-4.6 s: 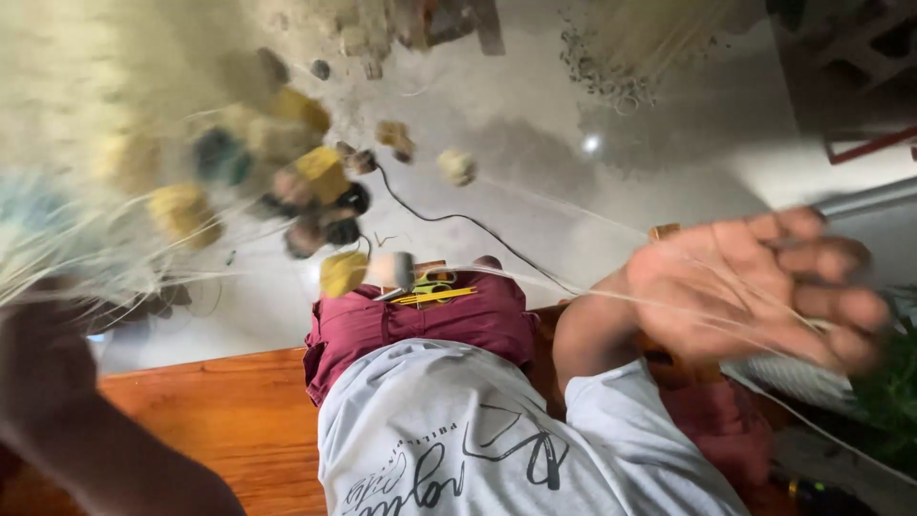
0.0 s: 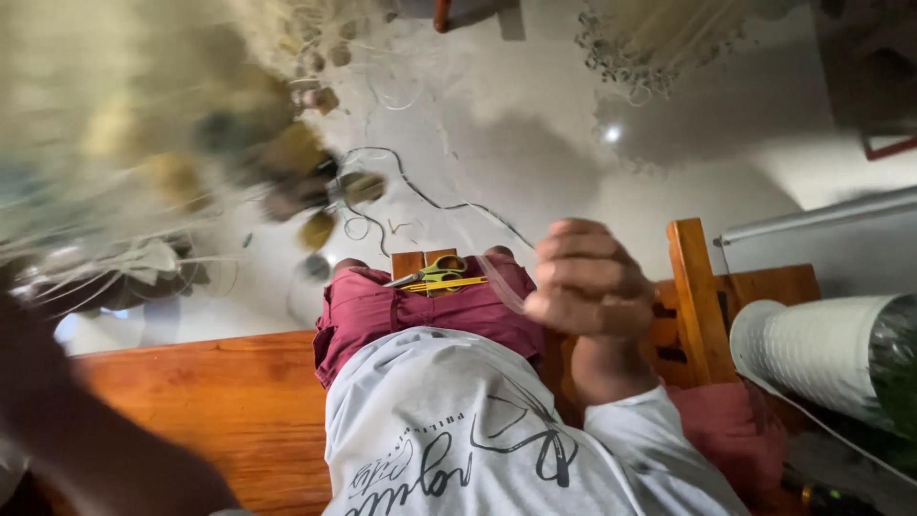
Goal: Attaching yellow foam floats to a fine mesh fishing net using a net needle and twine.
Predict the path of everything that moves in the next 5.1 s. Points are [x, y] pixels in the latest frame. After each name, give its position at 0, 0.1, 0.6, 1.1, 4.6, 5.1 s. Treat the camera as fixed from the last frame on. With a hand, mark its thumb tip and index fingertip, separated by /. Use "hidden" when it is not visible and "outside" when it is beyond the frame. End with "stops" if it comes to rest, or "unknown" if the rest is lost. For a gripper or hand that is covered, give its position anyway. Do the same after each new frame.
fine mesh fishing net with floats: [136, 151] [136, 128] [218, 112] [206, 122] [163, 141] [137, 155]
left hand: [47, 303]/[46, 264] [93, 270]/[34, 244] [245, 255]/[207, 237] [293, 290]/[232, 255] unknown
right hand: [528, 307]/[524, 314] [463, 329]/[458, 337] [261, 262]/[247, 275] [254, 274]/[258, 249] [595, 188]/[651, 153] [555, 137]/[568, 129]

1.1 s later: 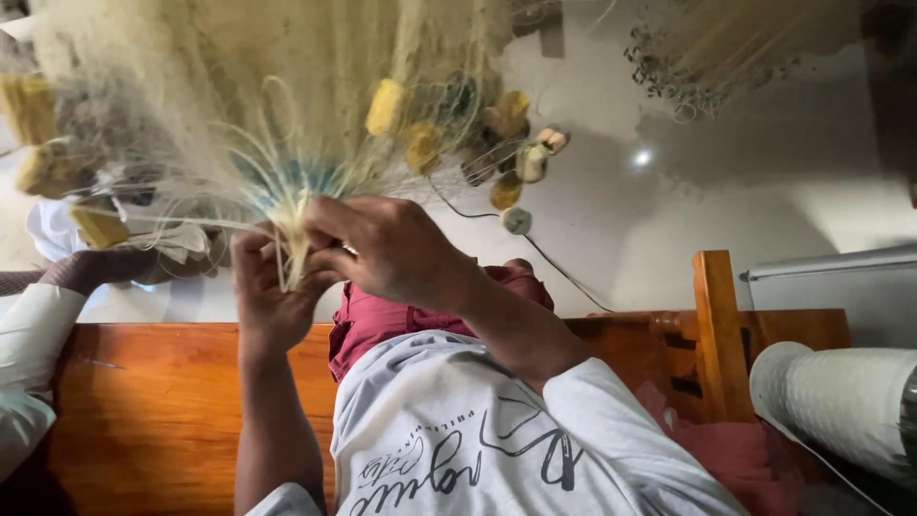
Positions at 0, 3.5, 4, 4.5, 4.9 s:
fine mesh fishing net with floats: [279, 107] [243, 123] [215, 133] [192, 114] [238, 99]
right hand: [311, 260]/[320, 236] [653, 208]/[716, 178] [614, 153]/[630, 146] [747, 234]/[759, 240] [640, 371]/[642, 378]

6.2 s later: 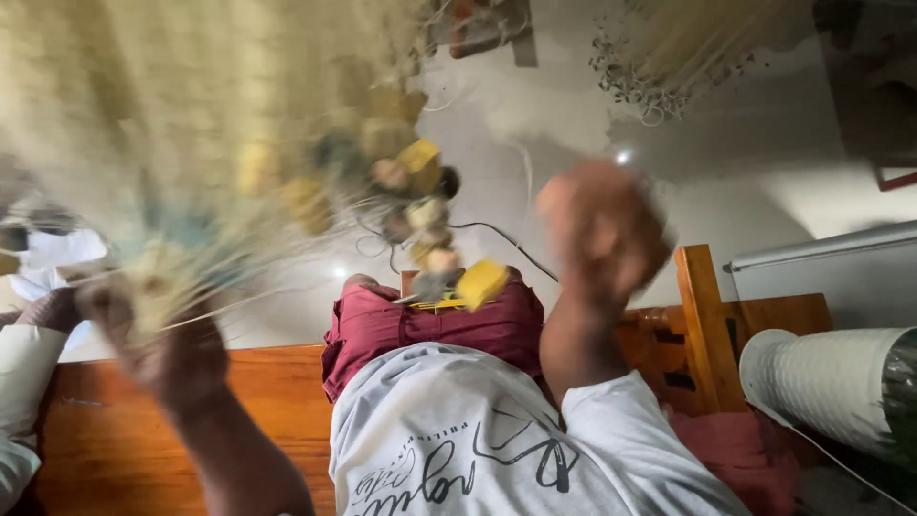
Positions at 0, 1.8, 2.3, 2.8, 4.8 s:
fine mesh fishing net with floats: [201, 143] [142, 190] [163, 190] [193, 165] hidden
right hand: [577, 219]/[578, 190] [707, 118]/[712, 105] [736, 286]/[745, 256] [666, 356]/[670, 356] [418, 165]/[415, 154]

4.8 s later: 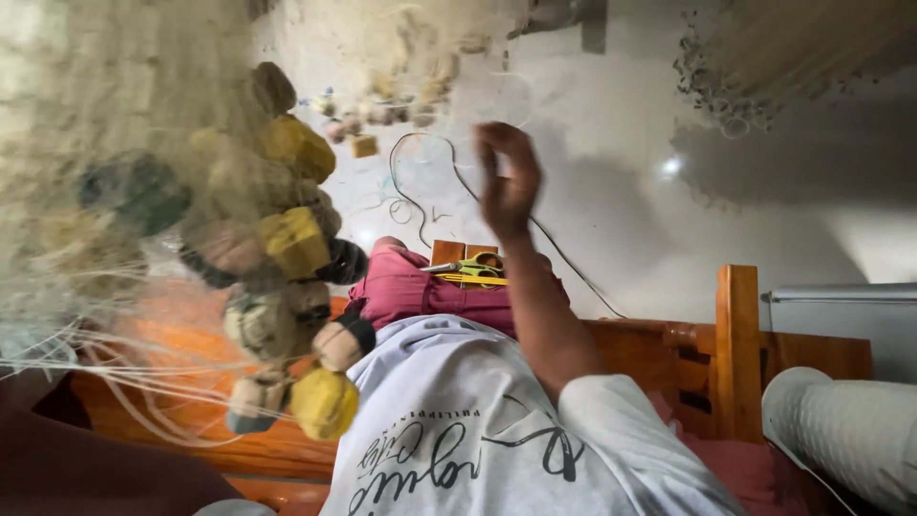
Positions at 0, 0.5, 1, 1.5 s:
fine mesh fishing net with floats: hidden [198, 163] [272, 106] [373, 126]
right hand: [479, 146]/[478, 135] [770, 219]/[792, 221] [775, 350]/[766, 360] [411, 275]/[402, 274]

